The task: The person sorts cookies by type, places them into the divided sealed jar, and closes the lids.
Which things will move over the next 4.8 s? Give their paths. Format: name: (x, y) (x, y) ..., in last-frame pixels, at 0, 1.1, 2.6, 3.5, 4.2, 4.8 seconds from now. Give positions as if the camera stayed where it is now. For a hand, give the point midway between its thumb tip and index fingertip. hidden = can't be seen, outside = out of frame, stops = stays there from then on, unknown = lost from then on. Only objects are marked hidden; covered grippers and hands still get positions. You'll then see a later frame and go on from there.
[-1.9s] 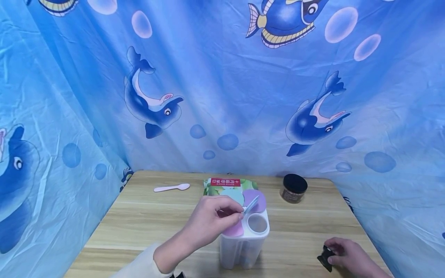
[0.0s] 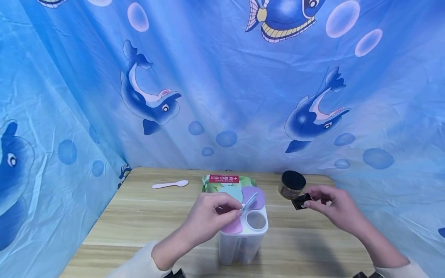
black wrapped cookie: (301, 202) (259, 212) hidden hidden hidden hidden
light blue flip lid of the divided jar: (250, 202) (249, 202) (248, 203) (249, 203) (255, 215) (256, 220)
left hand: (238, 213) (239, 213) (239, 214) (238, 215) (220, 199) (219, 203)
right hand: (302, 201) (261, 212) (251, 224) (254, 195) (265, 213) (268, 220)

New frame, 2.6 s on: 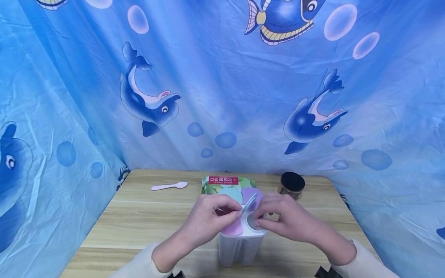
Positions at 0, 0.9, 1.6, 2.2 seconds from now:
light blue flip lid of the divided jar: (248, 204) (249, 204) (255, 216) (256, 221)
left hand: (239, 215) (238, 216) (220, 201) (218, 205)
right hand: (251, 225) (253, 197) (265, 214) (267, 221)

